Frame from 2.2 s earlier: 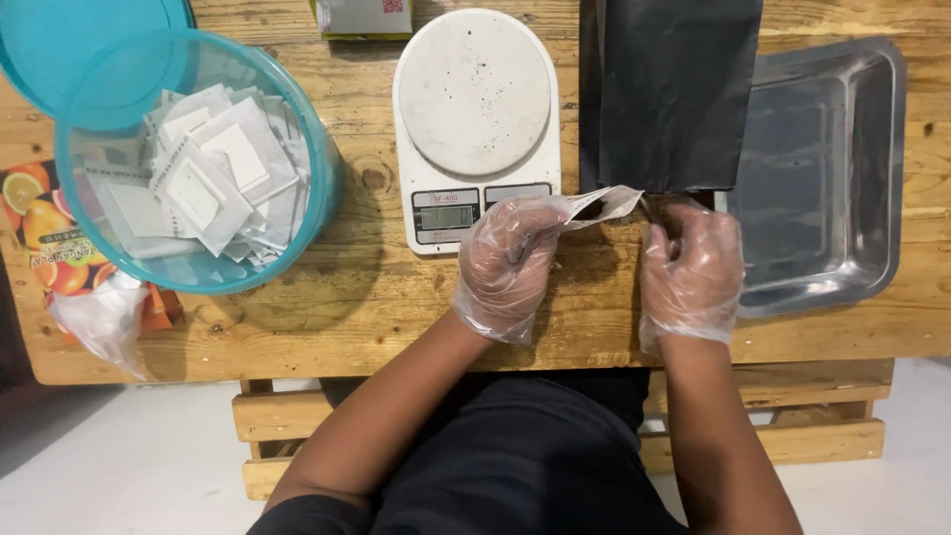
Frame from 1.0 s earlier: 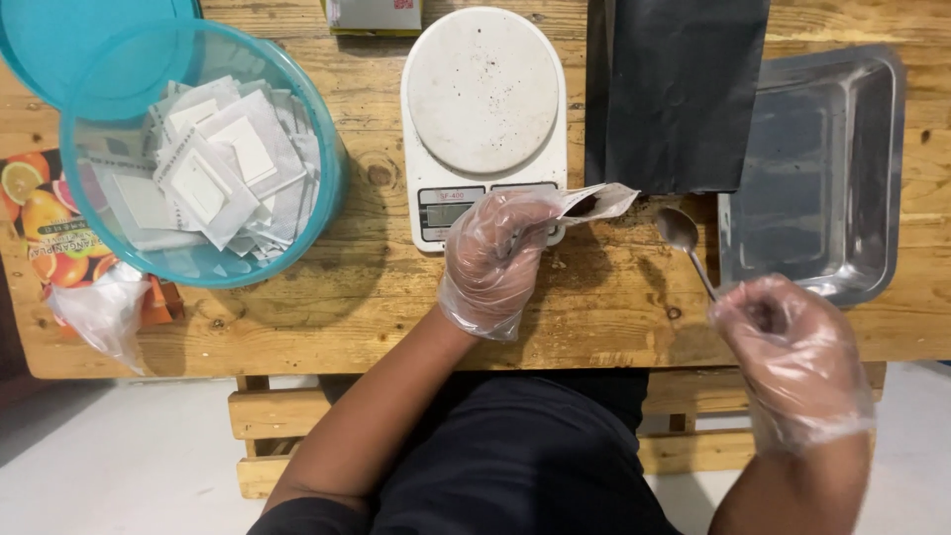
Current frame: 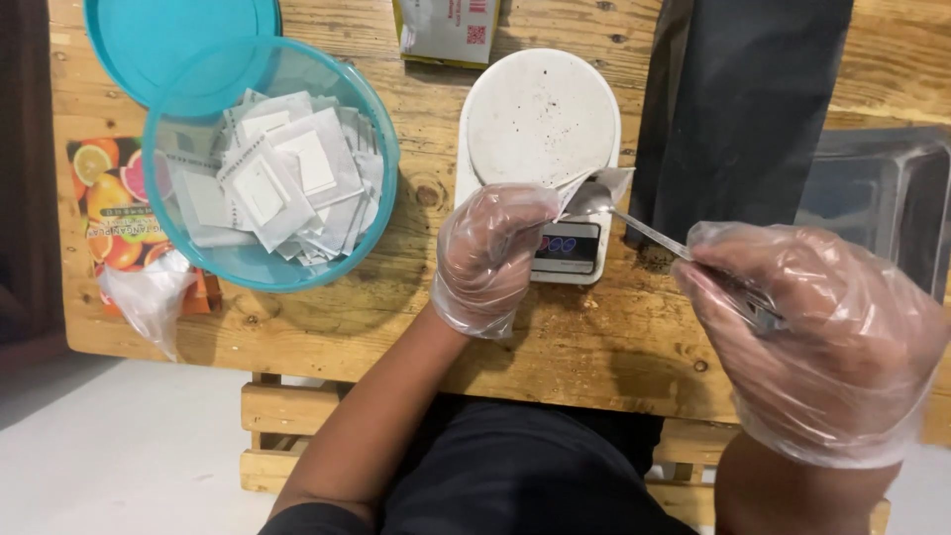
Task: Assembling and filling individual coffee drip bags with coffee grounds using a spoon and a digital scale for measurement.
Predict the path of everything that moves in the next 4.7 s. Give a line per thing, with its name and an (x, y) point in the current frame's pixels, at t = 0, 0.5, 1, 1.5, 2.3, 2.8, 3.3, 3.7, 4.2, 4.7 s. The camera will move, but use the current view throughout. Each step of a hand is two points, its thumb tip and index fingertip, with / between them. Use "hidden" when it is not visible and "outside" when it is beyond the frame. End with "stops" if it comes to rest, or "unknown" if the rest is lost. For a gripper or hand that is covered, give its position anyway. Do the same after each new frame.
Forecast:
white drip coffee filter bag: (594, 192) (586, 188) (579, 193) (587, 207) (559, 201) (557, 201) (555, 205) (564, 209) (549, 207) (563, 199)
long metal spoon: (669, 245) (676, 235) (648, 232) (636, 232) (708, 203) (687, 239) (712, 218) (649, 230) (693, 209) (637, 228)
left hand: (532, 209)/(550, 212) (524, 192)/(537, 195) (509, 198)/(530, 199) (529, 212)/(542, 205) (528, 194)/(527, 190) (524, 186)/(527, 199) (526, 196)/(525, 191) (553, 207)/(537, 186) (521, 190)/(520, 190) (516, 186)/(525, 201)
right hand: (676, 242)/(702, 251) (663, 231)/(700, 231) (744, 259)/(711, 275) (634, 221)/(638, 246) (771, 183)/(772, 197) (781, 215)/(842, 257) (789, 214)/(778, 221) (682, 220)/(676, 224) (748, 200)/(744, 207) (685, 226)/(733, 225)

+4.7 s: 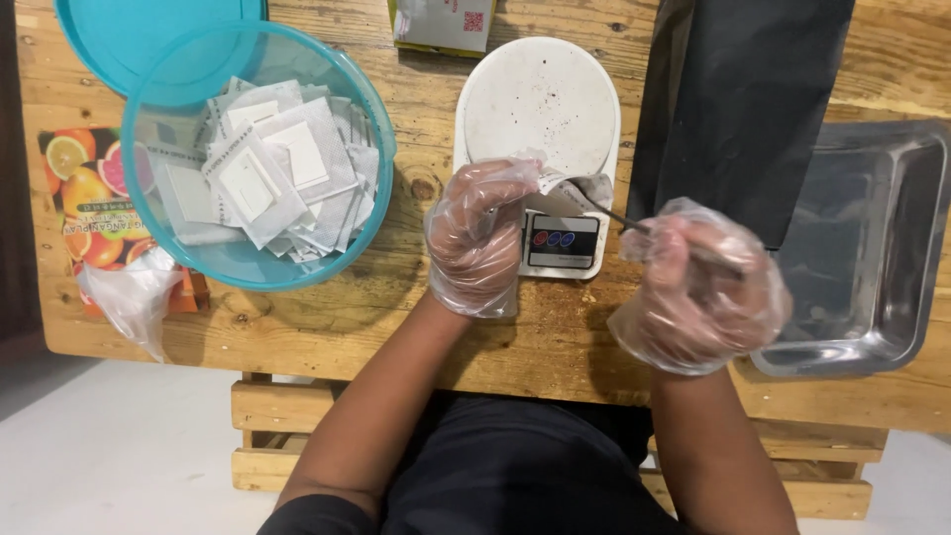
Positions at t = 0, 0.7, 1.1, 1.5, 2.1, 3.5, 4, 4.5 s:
white drip coffee filter bag: (565, 198) (543, 201) (551, 190) (551, 194) (550, 199) (659, 289) (653, 284) (628, 262)
long metal spoon: (639, 227) (690, 208) (704, 203) (682, 233) (704, 228) (788, 297) (756, 270) (692, 285)
left hand: (515, 184)/(526, 199) (515, 186)/(517, 181) (510, 180)/(519, 179) (533, 167)/(524, 189) (508, 185)/(518, 183) (602, 258)/(628, 269) (595, 259)/(625, 267) (593, 238)/(600, 248)
right hand: (688, 226)/(737, 225) (748, 194)/(740, 206) (775, 201)/(794, 212) (779, 203)/(827, 228) (770, 216)/(785, 229) (827, 292)/(834, 298) (771, 269)/(787, 272) (666, 278)/(652, 273)

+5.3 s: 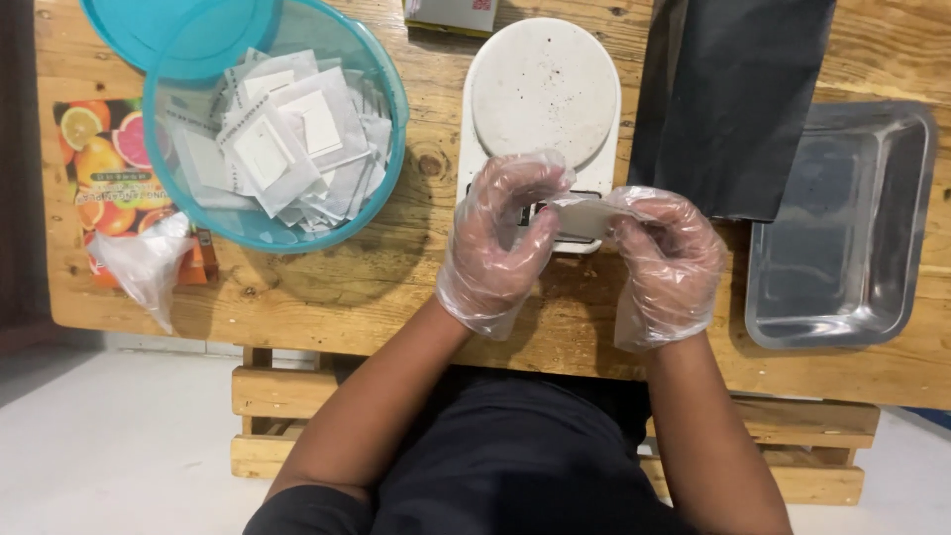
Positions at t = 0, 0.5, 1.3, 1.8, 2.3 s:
white drip coffee filter bag: (582, 217) (565, 195) (552, 110) (541, 98) (541, 98)
left hand: (560, 204)/(564, 186) (545, 186)/(540, 193) (514, 94)/(512, 101) (493, 101)/(509, 84) (498, 118)/(488, 88)
right hand: (608, 219)/(633, 209) (572, 200)/(596, 180) (577, 112)/(580, 103) (609, 111)/(618, 90) (597, 117)/(610, 94)

